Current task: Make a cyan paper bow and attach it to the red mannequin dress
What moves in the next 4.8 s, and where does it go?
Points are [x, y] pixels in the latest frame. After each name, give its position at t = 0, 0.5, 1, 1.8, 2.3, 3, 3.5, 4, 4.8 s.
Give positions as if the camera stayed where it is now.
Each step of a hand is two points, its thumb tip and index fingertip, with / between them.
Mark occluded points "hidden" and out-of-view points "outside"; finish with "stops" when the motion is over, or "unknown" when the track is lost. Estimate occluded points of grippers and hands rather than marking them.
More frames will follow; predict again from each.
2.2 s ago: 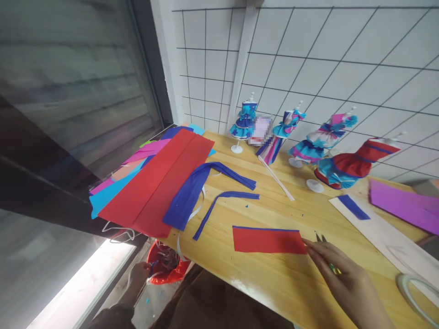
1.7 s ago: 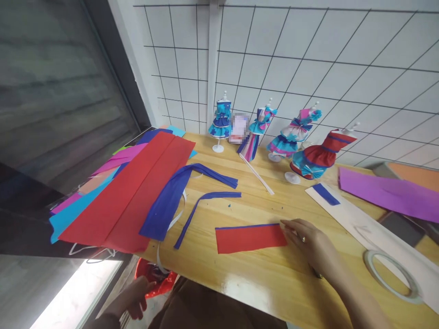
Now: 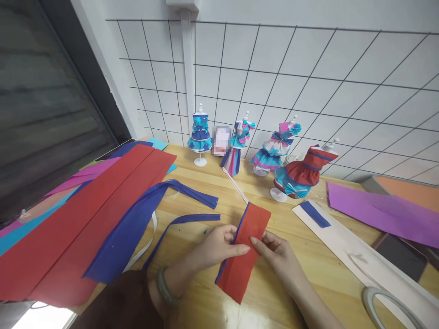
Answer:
red paper strip with blue trim: [244, 251] [249, 262] [259, 270] [273, 270] [265, 270] [259, 277] [254, 265] [258, 289] [217, 211]
left hand: [250, 247]/[247, 241] [247, 244]/[242, 255] [252, 273]/[246, 277] [260, 295]/[261, 294] [259, 300]/[261, 301] [261, 308]/[258, 314] [257, 297]/[259, 306] [257, 325]/outside [233, 221]/[229, 218]
right hand: [253, 238]/[247, 239] [254, 235]/[248, 231] [259, 230]/[260, 232] [269, 226]/[269, 229] [258, 231]/[257, 237] [250, 236]/[252, 236] [256, 230]/[250, 231] [254, 234]/[255, 218] [283, 249]/[280, 239]

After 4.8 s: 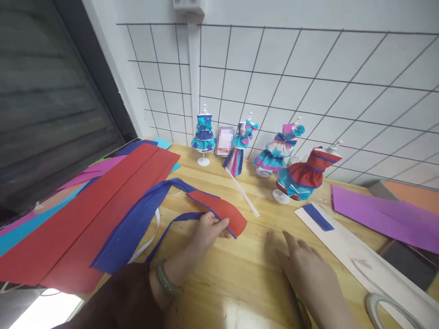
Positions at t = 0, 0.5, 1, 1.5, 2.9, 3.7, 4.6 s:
yellow and black thread snips: [300, 308] [257, 249] [270, 267] [262, 258] [259, 247] stops
left hand: [234, 220]/[230, 217] [229, 215]/[223, 206] [229, 217]/[231, 214] [229, 218]/[225, 209] [235, 226]/[231, 216] [235, 227]/[232, 214] [237, 230]/[233, 216]
right hand: [283, 250]/[281, 240] [268, 260]/[255, 249] [256, 240]/[253, 256] [258, 241]/[245, 246] [258, 236]/[260, 261] [257, 238]/[252, 253] [258, 237]/[266, 263]

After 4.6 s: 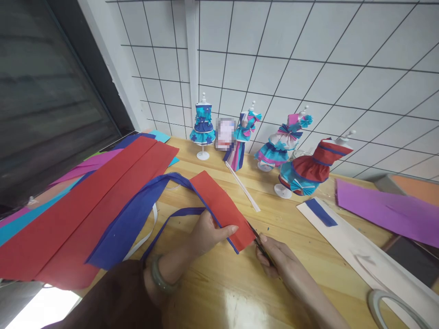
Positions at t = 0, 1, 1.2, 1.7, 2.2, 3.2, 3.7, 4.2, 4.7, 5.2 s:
red paper strip with blue trim: [222, 209] [225, 213] [225, 214] [225, 216] [231, 222] [231, 225] [232, 225] [232, 223] [234, 227] [234, 228]
yellow and black thread snips: [261, 245] [260, 246] [258, 241] [259, 244] [258, 240] [256, 238] [256, 238] [253, 236] stops
left hand: [237, 226]/[233, 211] [240, 231]/[235, 214] [240, 230]/[235, 216] [243, 233]/[239, 211] [244, 239]/[235, 203] [248, 243]/[238, 206] [245, 235]/[243, 220] [239, 228]/[240, 223] [243, 234]/[241, 227] [242, 232]/[240, 227]
right hand: [259, 234]/[267, 261] [258, 234]/[267, 259] [258, 234]/[267, 260] [258, 235]/[265, 261] [258, 235]/[262, 259] [256, 233]/[259, 257] [255, 233]/[260, 256] [255, 234]/[256, 257] [253, 233]/[244, 248] [253, 233]/[244, 249]

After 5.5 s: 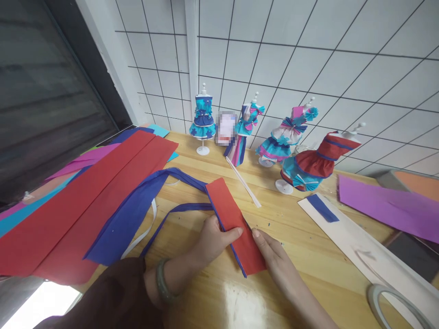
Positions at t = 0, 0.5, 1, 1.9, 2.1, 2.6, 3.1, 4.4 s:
yellow and black thread snips: [251, 230] [252, 231] [251, 230] [251, 230] [252, 229] [251, 227] [251, 226] [300, 241]
left hand: [244, 230]/[242, 224] [241, 225]/[239, 221] [243, 229]/[241, 224] [244, 230]/[244, 225] [245, 234]/[246, 226] [247, 236]/[248, 228] [248, 238]/[249, 231] [230, 210]/[233, 212]
right hand: [254, 228]/[243, 242] [254, 229]/[244, 244] [252, 229]/[244, 244] [252, 228]/[243, 242] [254, 227]/[244, 241] [253, 227]/[245, 241] [253, 226]/[242, 235] [249, 253]/[250, 221]

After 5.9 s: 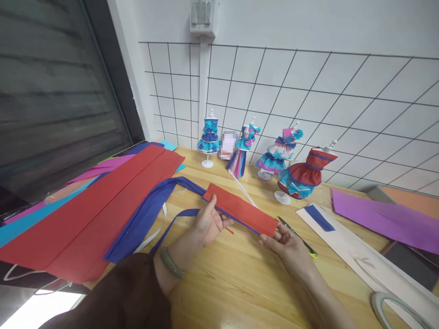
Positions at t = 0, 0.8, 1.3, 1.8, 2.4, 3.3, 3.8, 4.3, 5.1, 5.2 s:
red paper strip with blue trim: [241, 211] [239, 211] [257, 258] [248, 256] [256, 282] [241, 226] [235, 219] [236, 221] [244, 224] [245, 224]
left hand: [216, 194]/[230, 195] [216, 194]/[230, 194] [238, 211]/[252, 225] [255, 249]/[255, 252] [258, 270]/[261, 274] [231, 208]/[237, 209] [226, 203]/[233, 204] unknown
right hand: [262, 235]/[261, 220] [264, 238]/[261, 232] [256, 245]/[251, 243] [270, 227]/[272, 216] [265, 234]/[260, 227] [238, 259]/[234, 247] [241, 247]/[248, 242] [237, 255]/[237, 236] [236, 247]/[231, 250] [237, 246]/[230, 250]

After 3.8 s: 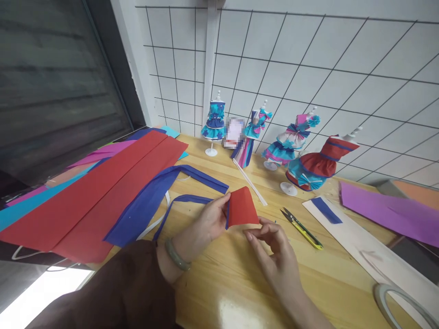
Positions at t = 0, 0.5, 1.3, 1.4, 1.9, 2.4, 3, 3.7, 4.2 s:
red paper strip with blue trim: [242, 209] [243, 211] [252, 214] [253, 214] [253, 216] [256, 213] [257, 213] [251, 206] [253, 209]
right hand: [248, 237]/[255, 232] [243, 244]/[243, 226] [243, 237]/[237, 239] [244, 236]/[236, 239] [241, 233]/[236, 238] [249, 231]/[243, 235] [251, 226]/[244, 232] [254, 226]/[251, 247] [251, 229]/[247, 236]

